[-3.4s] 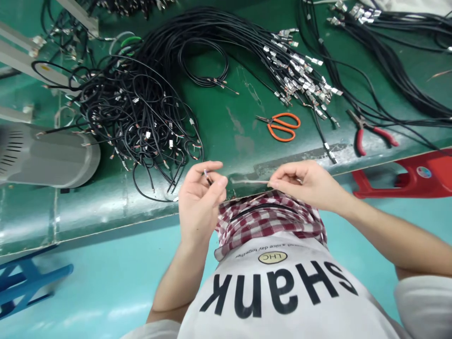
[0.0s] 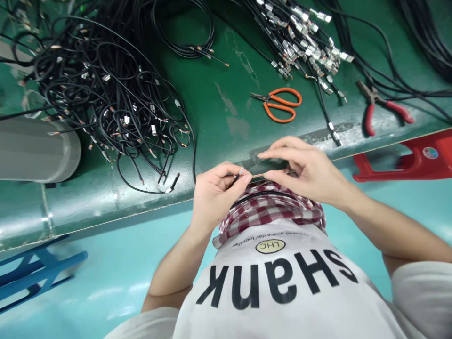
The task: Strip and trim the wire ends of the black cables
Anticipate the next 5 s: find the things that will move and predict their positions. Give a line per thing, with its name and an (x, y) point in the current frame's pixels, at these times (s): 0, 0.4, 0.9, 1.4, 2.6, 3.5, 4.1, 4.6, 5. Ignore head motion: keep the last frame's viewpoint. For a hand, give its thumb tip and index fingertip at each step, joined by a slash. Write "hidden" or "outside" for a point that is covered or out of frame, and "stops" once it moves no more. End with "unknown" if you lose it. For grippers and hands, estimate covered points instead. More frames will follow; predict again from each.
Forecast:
thin silver-gray wire: (258, 175) (256, 181) (253, 183) (253, 176) (255, 164) (250, 158) (249, 162) (248, 162) (245, 170)
left hand: (253, 178)/(249, 178) (256, 185)/(253, 182) (251, 179)/(248, 179) (247, 178)/(247, 164) (251, 176)/(246, 174) (253, 171)/(250, 172) (252, 173)/(248, 177) (249, 171)/(247, 173) (253, 171)/(249, 178)
right hand: (268, 178)/(261, 162) (261, 181)/(259, 184) (258, 194)/(257, 191) (257, 181)/(254, 179) (260, 165)/(261, 165) (258, 163)/(254, 167) (255, 167)/(253, 171) (255, 166)/(251, 169) (252, 173)/(249, 177)

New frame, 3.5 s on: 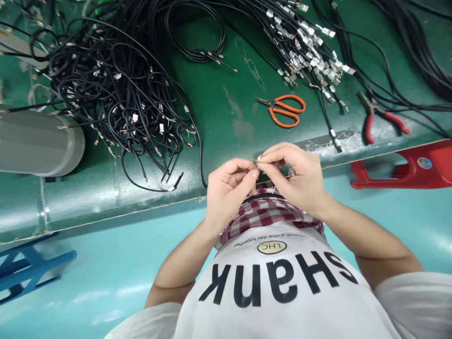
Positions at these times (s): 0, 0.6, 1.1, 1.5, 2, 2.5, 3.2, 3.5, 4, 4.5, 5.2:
thin silver-gray wire: (259, 159) (257, 163) (256, 162) (253, 170) (254, 172) (271, 173) (281, 168) (280, 169) (279, 171) (273, 180) (262, 172)
left hand: (261, 171)/(257, 173) (259, 173)/(255, 178) (255, 172)/(253, 173) (259, 172)/(255, 179) (261, 183)/(260, 185) (261, 184)/(269, 182) (262, 188)/(262, 185) (255, 197)/(256, 197) (258, 194)/(267, 178) (258, 174)/(264, 180) (256, 177)/(258, 167)
right hand: (267, 164)/(263, 167) (263, 168)/(261, 171) (263, 167)/(260, 169) (260, 173)/(257, 177) (262, 175)/(258, 178) (273, 178)/(275, 176) (281, 177)/(283, 172) (280, 176)/(283, 172) (280, 179)/(282, 175) (274, 189)/(275, 184) (259, 179)/(260, 175)

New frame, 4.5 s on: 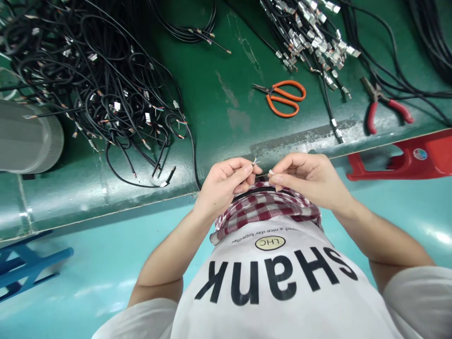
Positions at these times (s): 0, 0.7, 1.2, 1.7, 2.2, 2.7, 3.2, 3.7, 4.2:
black cable with stripped end: (196, 175) (199, 170) (199, 170) (198, 175) (199, 175) (201, 171) stops
thin silver-gray wire: (271, 173) (259, 165) (258, 164) (259, 164) (258, 166) (256, 164) (256, 160) stops
left hand: (255, 167)/(261, 173) (253, 171)/(256, 159) (255, 170)/(256, 159) (254, 178)/(253, 165) (257, 176)/(255, 166) (253, 170)/(250, 165) (253, 169)/(251, 166) (251, 166)/(249, 165) (249, 164)/(248, 165)
right hand: (272, 184)/(274, 178) (257, 172)/(257, 168) (256, 169)/(259, 168) (255, 169)/(260, 169) (256, 171)/(260, 172) (258, 168)/(256, 169) (262, 164)/(261, 167) (257, 166)/(255, 169) (258, 167)/(256, 170)

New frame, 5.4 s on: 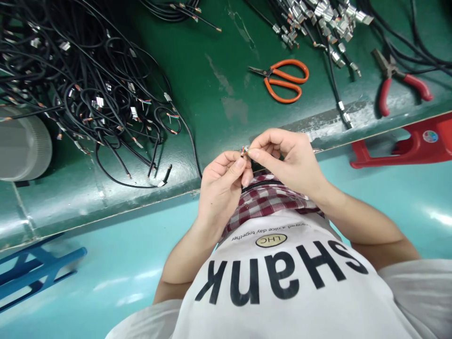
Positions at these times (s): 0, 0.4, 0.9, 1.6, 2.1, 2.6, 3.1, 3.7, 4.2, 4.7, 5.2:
black cable with stripped end: (198, 166) (197, 165) (197, 165) (197, 167) (197, 165) (196, 166) (196, 165) (193, 168) (182, 175) (179, 176) (181, 173)
thin silver-gray wire: (248, 150) (248, 150) (246, 148) (246, 147) (243, 147) (244, 149) (244, 151) (264, 132) (200, 36) (217, 19) (217, 19)
left hand: (247, 158)/(246, 163) (247, 156)/(246, 164) (246, 157)/(243, 163) (246, 155)/(248, 165) (242, 155)/(243, 164) (245, 155)/(248, 168) (243, 157)/(247, 170) (254, 163)/(261, 158) (258, 167)/(264, 172) (252, 155)/(259, 155) (248, 150)/(238, 143)
right hand: (250, 154)/(251, 157) (250, 152)/(251, 155) (248, 152)/(250, 155) (244, 154)/(248, 153) (243, 155)/(247, 154) (247, 156)/(246, 154) (250, 158)/(248, 156) (265, 95)/(266, 99) outside outside (255, 158)/(255, 153)

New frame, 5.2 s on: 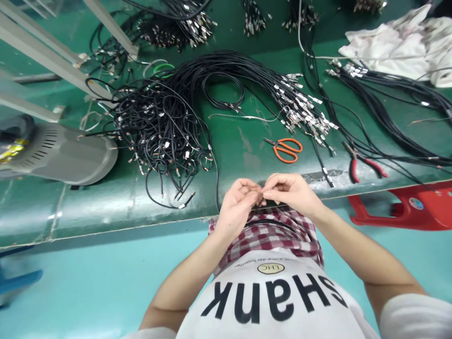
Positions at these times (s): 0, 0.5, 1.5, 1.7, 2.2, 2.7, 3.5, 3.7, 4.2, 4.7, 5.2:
black cable with stripped end: (218, 200) (261, 196) (246, 182) (247, 180) (247, 181) (250, 169) (248, 167) (246, 170) (240, 168) (222, 185) (232, 175)
left hand: (260, 192)/(254, 186) (254, 226)/(262, 224) (272, 198)/(272, 202) (272, 195)/(272, 198) (274, 197)/(273, 200) (278, 188)/(279, 175) (272, 181)/(270, 182) (271, 183)/(269, 186) (266, 180)/(261, 184) (264, 189)/(262, 188) (263, 184)/(259, 189)
right hand: (264, 197)/(264, 194) (304, 181)/(310, 173) (281, 182)/(282, 185) (292, 171)/(280, 171) (283, 182)/(283, 181) (281, 186)/(281, 189) (279, 189)/(274, 185) (278, 190)/(271, 187) (274, 191)/(275, 186) (267, 191)/(279, 183) (270, 197)/(269, 202)

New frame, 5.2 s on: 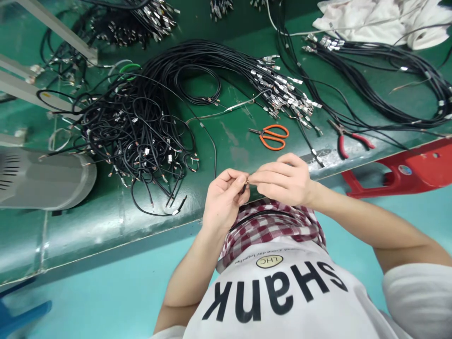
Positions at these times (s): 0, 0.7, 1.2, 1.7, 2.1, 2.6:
black cable with stripped end: (215, 171) (211, 176) (211, 181) (213, 178) (211, 181) (209, 179)
left hand: (249, 175)/(247, 181) (245, 179)/(244, 175) (249, 191)/(249, 191) stops
right hand: (258, 187)/(259, 193) (262, 181)/(264, 182) (262, 183)/(269, 180) (260, 188)/(262, 193) (254, 180)/(266, 173) (256, 184)/(259, 179)

